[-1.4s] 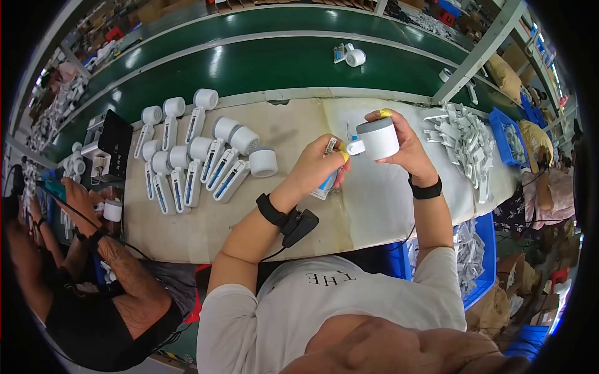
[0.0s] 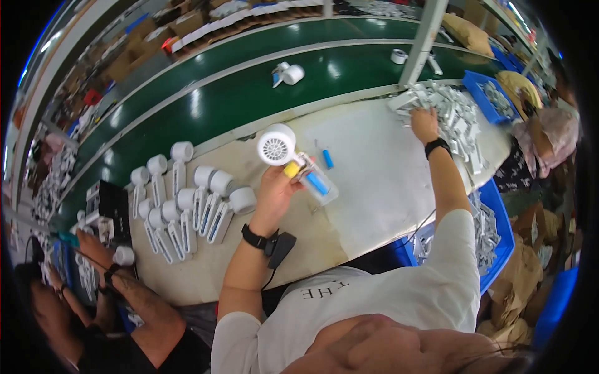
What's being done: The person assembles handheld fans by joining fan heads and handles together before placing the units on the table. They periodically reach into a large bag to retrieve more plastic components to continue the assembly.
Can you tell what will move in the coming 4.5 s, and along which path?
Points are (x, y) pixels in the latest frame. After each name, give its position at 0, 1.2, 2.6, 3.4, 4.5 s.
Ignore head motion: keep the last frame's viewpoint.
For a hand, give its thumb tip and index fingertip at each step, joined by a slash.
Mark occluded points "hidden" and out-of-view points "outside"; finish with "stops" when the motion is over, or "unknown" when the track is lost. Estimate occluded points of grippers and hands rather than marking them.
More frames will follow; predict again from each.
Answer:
white handheld fan: (292, 161) (283, 166) (280, 165) (283, 162) (234, 180)
white plastic handle cover: hidden (311, 185) (315, 174) (319, 170) (300, 176)
left hand: (292, 165)/(301, 155) (296, 169)/(295, 151) (286, 169)/(286, 150) (287, 167)/(287, 149) (275, 168)/(274, 152)
right hand: (413, 118)/(412, 114) (320, 192)/(311, 164) (323, 184)/(312, 153) (326, 182)/(320, 150) (314, 189)/(324, 184)

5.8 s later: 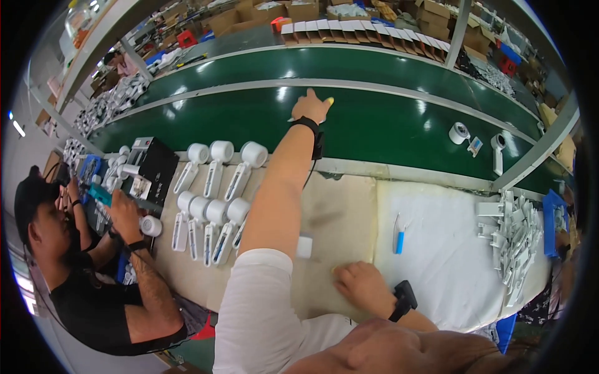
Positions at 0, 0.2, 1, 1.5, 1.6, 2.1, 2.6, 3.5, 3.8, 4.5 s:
white handheld fan: (304, 110) (298, 111) (391, 261) (417, 248) (397, 259) (398, 256) (411, 267) (411, 261) (415, 259) (401, 266)
left hand: (326, 102)/(311, 98) (317, 116)/(309, 104) (374, 219)/(390, 226) (396, 277)/(404, 253) (386, 266)/(402, 250) (373, 240)/(386, 236) (390, 265)/(393, 258) (388, 273)/(388, 258) (387, 264)/(388, 253) (373, 225)/(389, 226)
right hand: (341, 285)/(339, 273) (338, 285)/(336, 274) (381, 271)/(416, 230) (433, 233)/(430, 213) (423, 236)/(419, 214) (403, 259)/(433, 222) (419, 277)/(449, 231) (421, 260)/(418, 225) (434, 261)/(434, 218) (422, 264)/(420, 238)

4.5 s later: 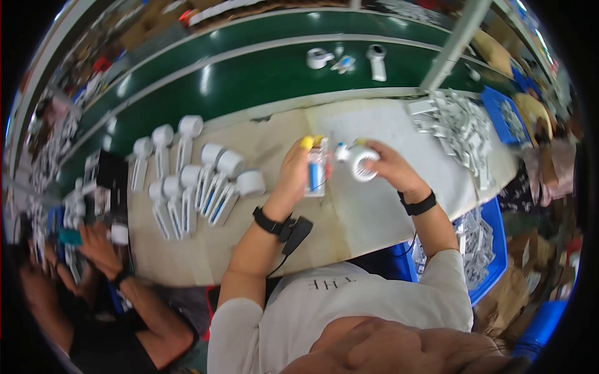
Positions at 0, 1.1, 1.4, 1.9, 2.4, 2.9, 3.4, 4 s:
white handheld fan: (344, 164) (504, 160) (496, 138) stops
white handheld fan: (328, 61) (328, 61) (328, 61) (328, 61) (288, 68) (346, 108) (328, 161) (346, 144)
left hand: (305, 141)/(322, 140) (345, 206)/(350, 199) (347, 209)/(351, 201) (364, 206)/(364, 199) (356, 203)/(355, 199) (333, 164)/(321, 143) (292, 140)/(300, 126) (322, 149)/(331, 146)
right hand: (366, 161)/(356, 146) (505, 167)/(503, 170) (503, 158)/(501, 157) (356, 88)/(353, 83) (294, 81)/(294, 71) (338, 99)/(327, 98) (332, 162)/(333, 141) (358, 153)/(363, 120)

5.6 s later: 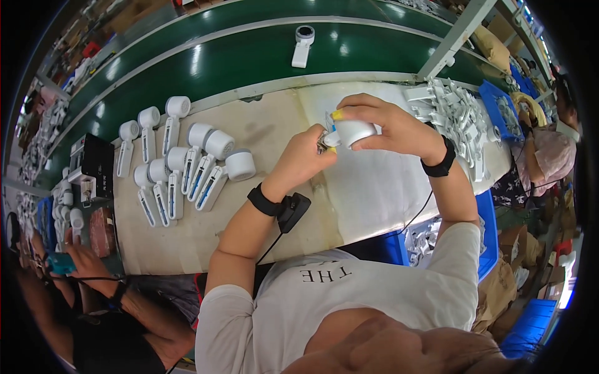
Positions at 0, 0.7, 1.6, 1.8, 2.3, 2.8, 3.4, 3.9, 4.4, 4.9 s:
white handheld fan: (346, 134) (358, 149) (327, 121) (317, 120) (310, 117) (295, 117) (268, 118) (289, 112) (115, 149) (127, 175)
white plastic handle cover: hidden hidden hidden (434, 120) (407, 118) (323, 127) (309, 125) (326, 134) hidden hidden
left hand: (333, 155)/(326, 146) (334, 168)/(329, 153) (319, 125)/(333, 125) (316, 126)/(327, 124) (306, 123)/(315, 116) (303, 126)/(307, 115) (287, 119)/(285, 99) (301, 122)/(300, 100) (117, 158)/(114, 159) (188, 87)/(182, 82)
right hand: (360, 148)/(342, 115) (362, 160)/(348, 130) (441, 126)/(435, 111) (436, 128)/(433, 112) (427, 102)/(396, 91) (323, 139)/(326, 110) (331, 127)/(324, 123) (331, 151)/(336, 147) (310, 160)/(312, 154) (305, 178)/(306, 171)

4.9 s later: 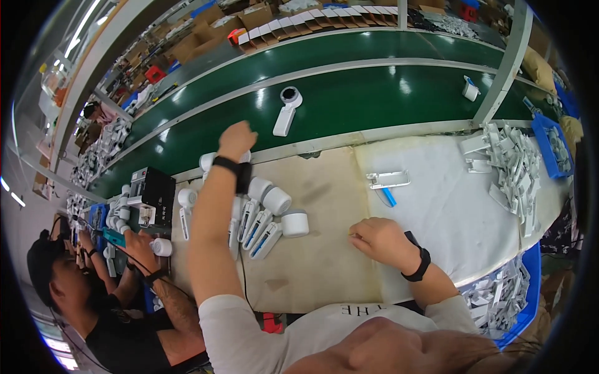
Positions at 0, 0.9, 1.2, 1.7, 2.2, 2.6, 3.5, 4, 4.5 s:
white handheld fan: (471, 90) (471, 90) (471, 90) (454, 81) (487, 165) (464, 254) (425, 265) (424, 256) (422, 262)
left hand: (249, 135)/(243, 128) (446, 204)/(448, 197) (442, 228)/(446, 222) (439, 224)/(444, 217) (410, 160)/(409, 137) (409, 183)/(430, 194) (403, 212)/(413, 214) (407, 228)/(407, 221) (401, 260)/(400, 242)
right hand: (355, 240)/(357, 233) (461, 142)/(463, 131) (446, 103)/(448, 86) (443, 100)/(446, 90) (472, 168)/(473, 127) (464, 236)/(469, 176) (442, 236)/(451, 189) (434, 239)/(455, 199) (429, 260)/(419, 221)

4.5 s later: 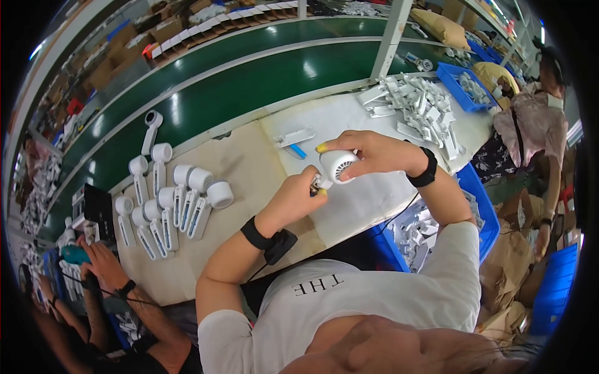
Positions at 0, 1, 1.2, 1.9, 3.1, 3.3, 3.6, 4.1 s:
white handheld fan: (332, 170) (296, 162) (287, 167) (299, 182) (313, 187) stops
white plastic handle cover: hidden hidden (385, 120) (363, 157) (363, 157) (363, 157) (363, 157) hidden
large brown bag of plastic parts: hidden hidden hidden outside outside outside (224, 20) (264, 5)
left hand: (325, 196)/(319, 182) (298, 168)/(306, 161) (292, 170)/(299, 162) (301, 188)/(301, 186) (204, 79)/(198, 82) (183, 67)/(179, 71) (141, 84)/(137, 90) (230, 47)/(237, 31)
right hand: (347, 180)/(325, 151) (396, 126)/(396, 125) (382, 126)/(381, 120) (331, 191)/(327, 172) (301, 33)/(309, 33) (311, 21)/(319, 24) (290, 33)/(302, 39) (292, 51)/(294, 60)

